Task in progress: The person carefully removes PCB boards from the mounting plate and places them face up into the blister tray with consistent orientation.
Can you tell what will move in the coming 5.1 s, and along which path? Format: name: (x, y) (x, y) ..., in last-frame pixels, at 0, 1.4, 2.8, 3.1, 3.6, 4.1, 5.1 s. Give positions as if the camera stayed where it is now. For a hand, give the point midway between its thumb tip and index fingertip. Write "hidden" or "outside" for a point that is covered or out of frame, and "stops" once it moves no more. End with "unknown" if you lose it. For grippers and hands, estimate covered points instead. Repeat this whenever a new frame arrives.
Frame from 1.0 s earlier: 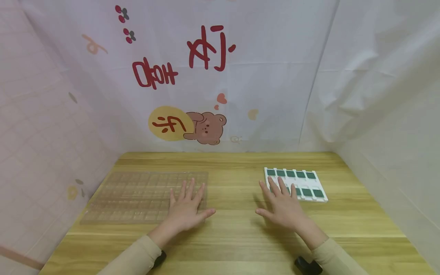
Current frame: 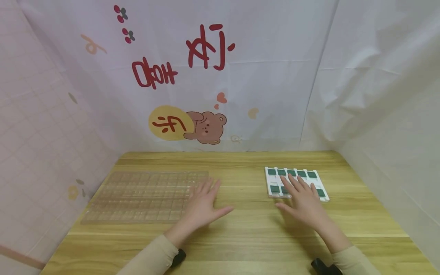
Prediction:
white mounting plate: (296, 184) (296, 184) (296, 184) (295, 184) (293, 184) (288, 186) (278, 190)
small green PCB board: (272, 172) (272, 172) (271, 172) (271, 172) (269, 172) (264, 174) (254, 179)
small green PCB board: (275, 189) (275, 189) (275, 189) (274, 189) (272, 190) (268, 193) (258, 198)
left hand: (226, 194) (246, 187) (256, 185) (257, 184) (260, 181) (259, 179) (251, 184)
right hand: (280, 192) (319, 178) (323, 181) (322, 181) (320, 182) (315, 183) (304, 187)

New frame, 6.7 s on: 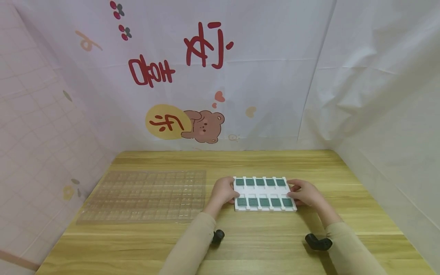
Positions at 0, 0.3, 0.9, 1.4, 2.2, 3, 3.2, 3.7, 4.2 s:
white mounting plate: (263, 193) (260, 194) (254, 195) (250, 195) (245, 195) (243, 195) stops
small green PCB board: (239, 182) (236, 182) (231, 183) (226, 184) (222, 184) (220, 184) stops
small green PCB board: (242, 202) (238, 202) (231, 203) (227, 204) (223, 204) (220, 204) stops
left hand: (236, 189) (233, 192) (226, 192) (222, 192) (217, 195) (215, 196) stops
right hand: (289, 190) (286, 191) (280, 192) (276, 192) (272, 191) (269, 192) stops

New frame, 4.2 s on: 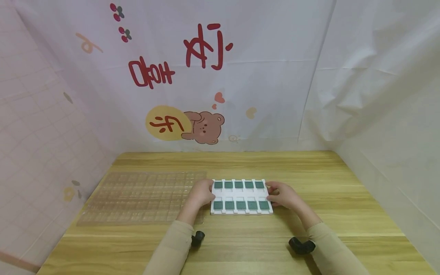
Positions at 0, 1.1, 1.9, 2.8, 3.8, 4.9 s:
left hand: (212, 196) (219, 179) (220, 179) (220, 181) (220, 184) (219, 187)
right hand: (268, 193) (264, 185) stops

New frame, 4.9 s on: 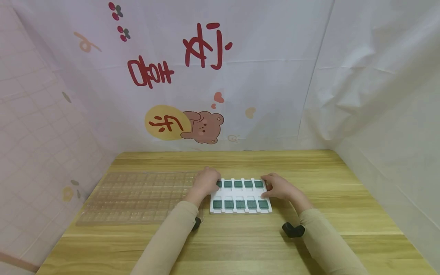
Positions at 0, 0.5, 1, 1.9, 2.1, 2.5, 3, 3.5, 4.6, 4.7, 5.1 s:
small green PCB board: (219, 184) (219, 184) (219, 184) (219, 183) (220, 182) (220, 179) (216, 177) (203, 175) (182, 172) stops
left hand: (218, 186) (219, 186) (219, 187) (221, 185) (221, 184) (222, 182) (219, 180) (205, 177) (181, 174) stops

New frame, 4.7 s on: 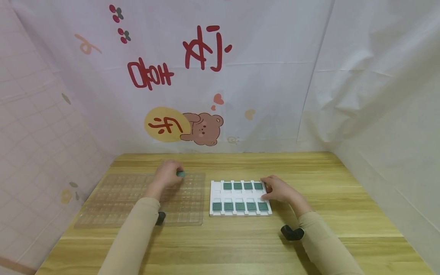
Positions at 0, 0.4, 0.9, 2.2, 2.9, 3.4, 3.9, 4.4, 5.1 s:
left hand: (181, 176) (179, 176) (180, 177) (181, 178) (185, 171) (194, 173) (201, 176) (209, 183) (217, 197)

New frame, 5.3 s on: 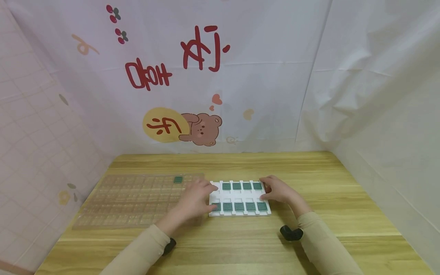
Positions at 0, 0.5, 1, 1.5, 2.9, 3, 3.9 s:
left hand: (217, 200) (218, 205) (218, 208) stops

